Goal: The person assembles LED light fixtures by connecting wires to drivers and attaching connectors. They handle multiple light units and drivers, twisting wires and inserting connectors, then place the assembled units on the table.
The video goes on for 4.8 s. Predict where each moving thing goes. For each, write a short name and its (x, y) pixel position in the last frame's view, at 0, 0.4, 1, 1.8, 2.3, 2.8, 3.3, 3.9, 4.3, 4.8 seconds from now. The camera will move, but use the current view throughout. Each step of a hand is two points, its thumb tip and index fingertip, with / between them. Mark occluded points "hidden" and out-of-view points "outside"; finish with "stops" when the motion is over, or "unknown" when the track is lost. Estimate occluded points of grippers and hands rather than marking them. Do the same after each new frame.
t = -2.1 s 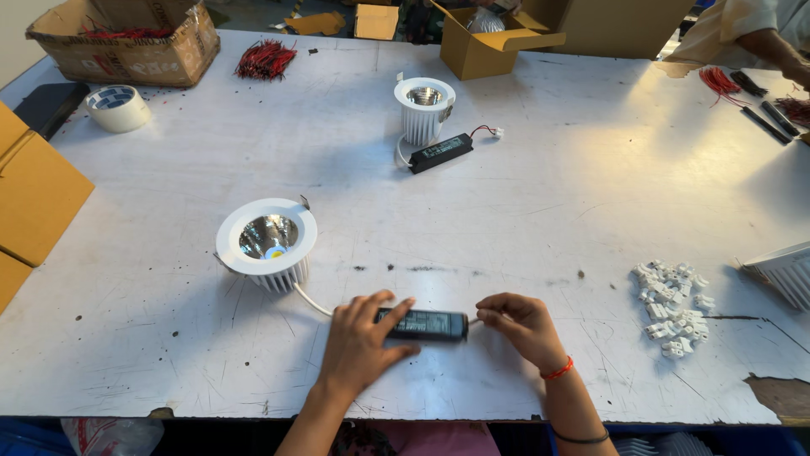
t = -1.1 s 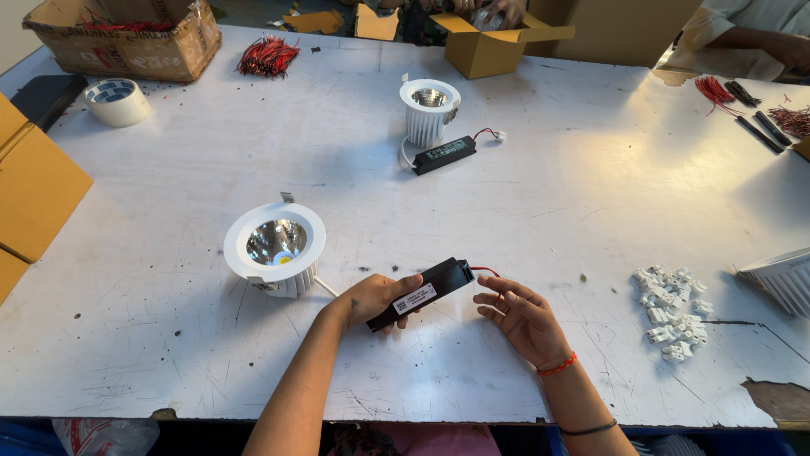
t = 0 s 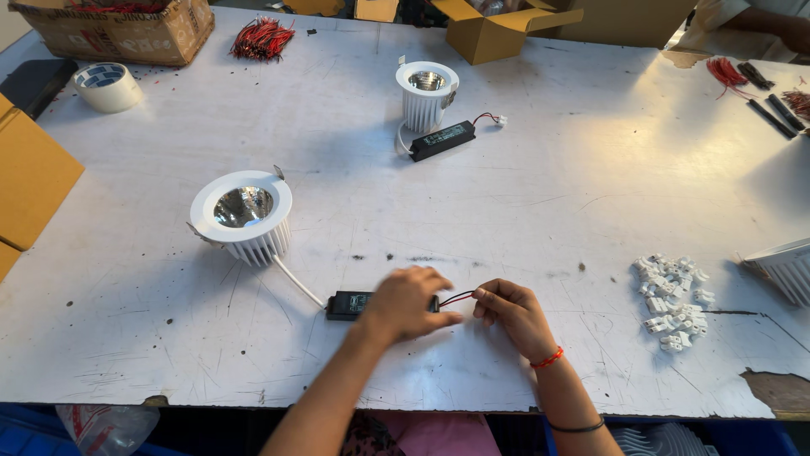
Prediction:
black LED driver with wires: (380, 305) (368, 309) (367, 310) (364, 309) (368, 312) (364, 310) (358, 312) stops
left hand: (457, 322)/(441, 292) (449, 303)/(435, 299) (449, 311)/(435, 307) (457, 289)/(445, 295) (453, 279)/(454, 288) (456, 291)/(452, 293) stops
right hand: (483, 289)/(476, 297) (475, 291)/(473, 303) (482, 301)/(485, 311) (509, 278)/(498, 279) (645, 304)/(657, 292) (522, 284)/(528, 276) (475, 298)/(466, 279) (476, 294)/(465, 284) (476, 288)/(469, 282) (474, 289)/(492, 280)

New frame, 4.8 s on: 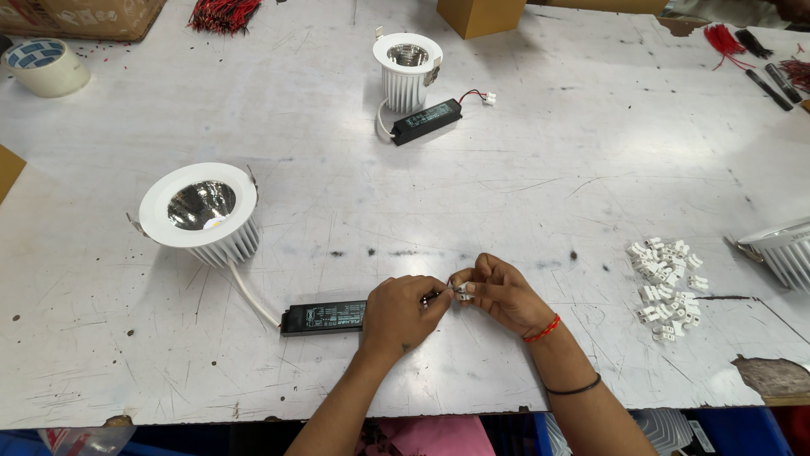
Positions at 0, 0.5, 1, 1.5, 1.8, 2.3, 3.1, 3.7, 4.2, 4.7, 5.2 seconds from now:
white LED downlight: (201, 214) (201, 214) (201, 214) (201, 214) (201, 214) (201, 214) (201, 214) (201, 214) (235, 177) (288, 119) (363, 76)
black LED driver with wires: (340, 317) (342, 316) (344, 317) (350, 316) (349, 307) (349, 305) (347, 302) (350, 302) (362, 293) (408, 225) (424, 173)
small white wire connector: (462, 291) (460, 286) (459, 284) (462, 271) (464, 264) (470, 273) (466, 280) (458, 263) (471, 287) (483, 310) (456, 261)
left hand: (450, 292)/(445, 297) (450, 289)/(444, 296) (452, 288)/(443, 298) (455, 293)/(447, 287) (449, 300)/(444, 283) (451, 296)/(446, 289) (454, 294)/(448, 291) (406, 314)/(354, 277) (339, 312)/(286, 219) (365, 197)/(280, 141) (358, 167)/(342, 140)
right hand: (468, 286)/(486, 275) (469, 281)/(487, 274) (467, 280)/(485, 274) (472, 267)/(465, 259) (468, 272)/(464, 255) (474, 280)/(468, 267) (470, 285)/(465, 277) (478, 262)/(477, 247) (461, 265)/(469, 252) (461, 263)/(467, 252) (437, 212)/(447, 186)

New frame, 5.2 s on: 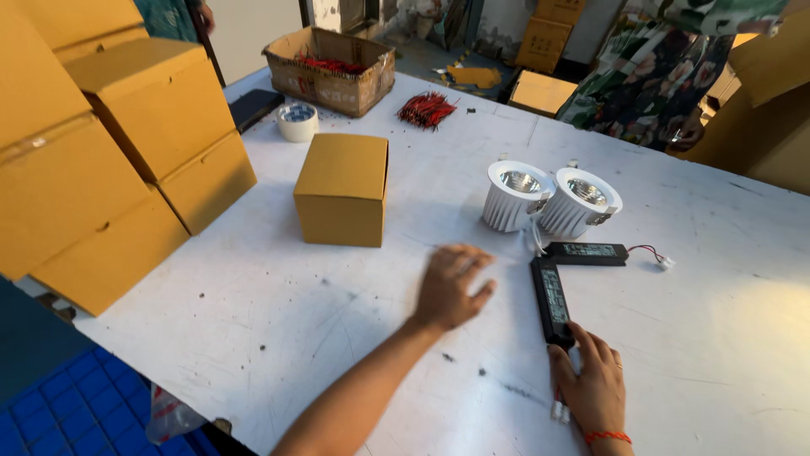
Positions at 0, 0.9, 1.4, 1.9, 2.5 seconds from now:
black LED driver with wires: (552, 303) (554, 308) (563, 308) stops
small white wire connector: (559, 412) (576, 423) hidden hidden hidden
small yellow-brown cardboard box: (344, 189) (360, 210) outside (200, 6) (167, 31)
left hand: (491, 276)/(485, 248) (393, 218)/(359, 157) (257, 12)/outside unknown
right hand: (555, 348)/(572, 325) (569, 342)/(579, 340) (582, 348)/(592, 345) (581, 344)/(592, 350) (586, 352)/(592, 356)

